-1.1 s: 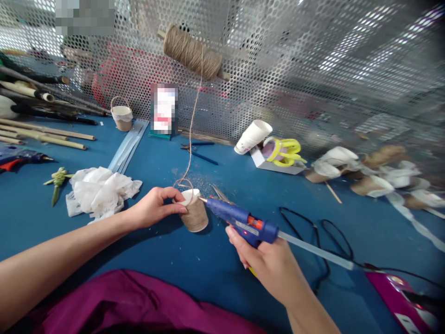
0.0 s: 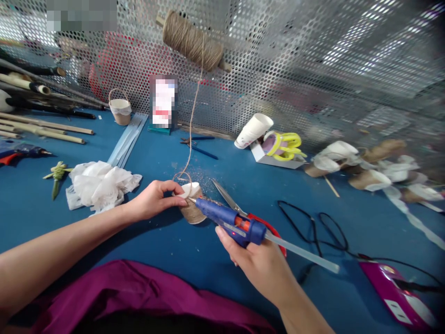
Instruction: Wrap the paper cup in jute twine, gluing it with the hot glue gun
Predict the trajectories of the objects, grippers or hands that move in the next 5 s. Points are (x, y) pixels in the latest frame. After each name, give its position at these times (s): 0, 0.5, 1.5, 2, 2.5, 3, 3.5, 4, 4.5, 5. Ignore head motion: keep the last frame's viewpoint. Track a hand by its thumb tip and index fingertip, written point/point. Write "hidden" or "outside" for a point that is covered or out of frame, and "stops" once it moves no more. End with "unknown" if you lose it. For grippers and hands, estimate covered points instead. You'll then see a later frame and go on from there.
blue hot glue gun: (232, 221) (242, 216) (242, 213) (243, 215) (242, 212) (242, 217) (240, 219) (246, 211) (261, 181) (244, 177)
right hand: (219, 230)/(220, 240) (228, 223)/(234, 244) (228, 221)/(237, 243) (228, 221)/(237, 245) (228, 221)/(236, 244) (227, 224)/(234, 247) (226, 227)/(232, 249) (230, 217)/(237, 238) (250, 183)/(253, 192) (238, 179)/(242, 190)

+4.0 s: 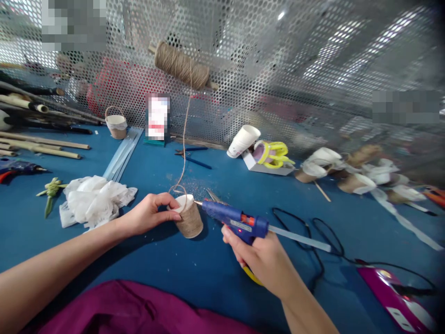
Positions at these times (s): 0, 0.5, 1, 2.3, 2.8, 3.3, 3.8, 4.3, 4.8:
twine-wrapped paper cup: (188, 217) (188, 218) (187, 217) (191, 243) (191, 250) (192, 249) (183, 249) stops
blue hot glue gun: (237, 221) (252, 190) (236, 187) (241, 193) stops
strand of jute twine: (184, 166) (184, 166) (184, 166) (184, 184) (183, 185) (183, 185) (176, 186) stops
left hand: (181, 215)/(177, 215) (181, 214)/(177, 215) (182, 217)/(178, 217) (184, 234)/(179, 231) (180, 235)/(176, 232) (179, 254)/(182, 230) (190, 246)/(182, 241) (189, 245)/(181, 239) (189, 238)/(183, 237)
right hand: (224, 228)/(232, 249) (242, 192)/(246, 201) (230, 188)/(235, 199) (206, 209)/(210, 216) (206, 214)/(213, 223) (207, 218)/(217, 226) (195, 223)/(203, 232) (195, 225)/(205, 232) (191, 228)/(200, 237)

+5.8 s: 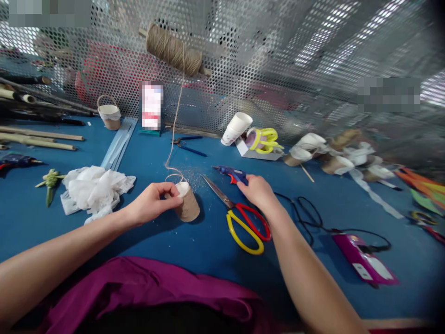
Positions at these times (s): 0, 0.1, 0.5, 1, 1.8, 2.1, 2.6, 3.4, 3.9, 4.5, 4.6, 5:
blue hot glue gun: (235, 175) (234, 176) (254, 174) (228, 209) (220, 213) (222, 213) (227, 211) (231, 205) (226, 213) (230, 207) (230, 206) (229, 202)
right hand: (235, 178)/(236, 178) (235, 177)/(236, 177) (236, 185)/(238, 186) (214, 217)/(217, 230) (210, 222)/(211, 226) (210, 223)/(214, 231) (215, 221)/(221, 237) (219, 216)/(234, 240) (215, 223)/(218, 236) (220, 216)/(230, 239) (220, 215)/(234, 240) (218, 210)/(234, 233)

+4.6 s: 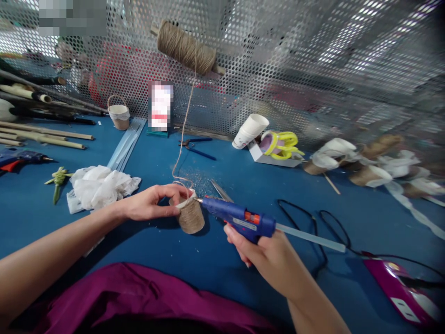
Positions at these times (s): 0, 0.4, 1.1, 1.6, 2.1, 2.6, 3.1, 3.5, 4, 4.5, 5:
blue hot glue gun: (241, 218) (239, 213) (242, 215) (242, 213) (244, 215) (244, 219) (241, 211) (242, 218) (239, 223) (240, 211) (258, 180)
right hand: (227, 228)/(243, 258) (226, 221)/(243, 249) (228, 223)/(243, 250) (228, 221)/(240, 246) (229, 225)/(237, 246) (229, 228)/(236, 249) (226, 218)/(236, 239) (229, 228)/(239, 252) (226, 233)/(231, 253) (226, 219)/(234, 241) (245, 180)/(249, 191)

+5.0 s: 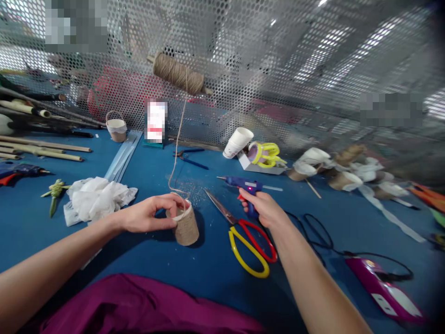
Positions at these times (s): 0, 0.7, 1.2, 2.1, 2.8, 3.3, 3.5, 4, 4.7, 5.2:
twine-wrapped paper cup: (185, 225) (183, 224) (183, 231) (184, 241) (183, 244) (185, 248) (186, 249) (187, 246) (178, 239) (180, 238)
blue hot glue gun: (246, 187) (235, 184) (235, 189) stops
strand of jute twine: (174, 169) (174, 169) (172, 174) (184, 175) (178, 176) stops
left hand: (178, 223)/(170, 224) (178, 225)/(169, 226) (179, 230)/(170, 230) (176, 226)/(169, 229) (172, 225)/(168, 226) (172, 227)/(172, 228) (172, 227)/(171, 229) (172, 225)/(170, 227) (187, 231)/(178, 231) (188, 226)/(177, 226)
right hand: (235, 188)/(239, 197) (232, 185)/(237, 197) (178, 201)/(185, 210) (203, 211)/(207, 216) (199, 216)/(197, 213) (200, 220)/(203, 222) (201, 221)/(204, 224) (203, 220)/(211, 224) (192, 222)/(196, 226) (195, 220)/(199, 222)

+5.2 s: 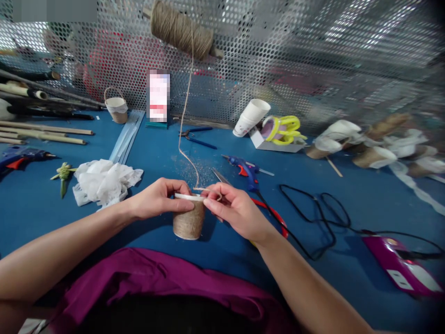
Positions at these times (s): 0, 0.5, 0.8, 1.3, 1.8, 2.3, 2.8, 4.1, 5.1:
twine-wrapped paper cup: (188, 217) (191, 219) (191, 218) (190, 219) (191, 217) (192, 200) (192, 199) (195, 194) (194, 194)
blue hot glue gun: (246, 168) (246, 168) (246, 168) (246, 168) (246, 168) (246, 167) (251, 184) (242, 210) (241, 216)
strand of jute twine: (183, 155) (183, 158) (182, 157) (180, 157) (178, 155) (174, 152) stops
left hand: (196, 206)/(184, 205) (198, 219)/(193, 211) (194, 210)/(192, 211) (194, 210)/(189, 211) (192, 206)/(186, 209) (188, 197)/(181, 199) (190, 191)/(180, 191) (188, 193)/(184, 195) (189, 195)/(185, 197)
right hand: (203, 199)/(207, 201) (200, 204)/(209, 207) (200, 206)/(207, 208) (199, 208)/(204, 209) (200, 203)/(198, 195) (247, 179)/(251, 178) (235, 195)/(231, 195) (230, 217)/(228, 219) (232, 215)/(225, 221)

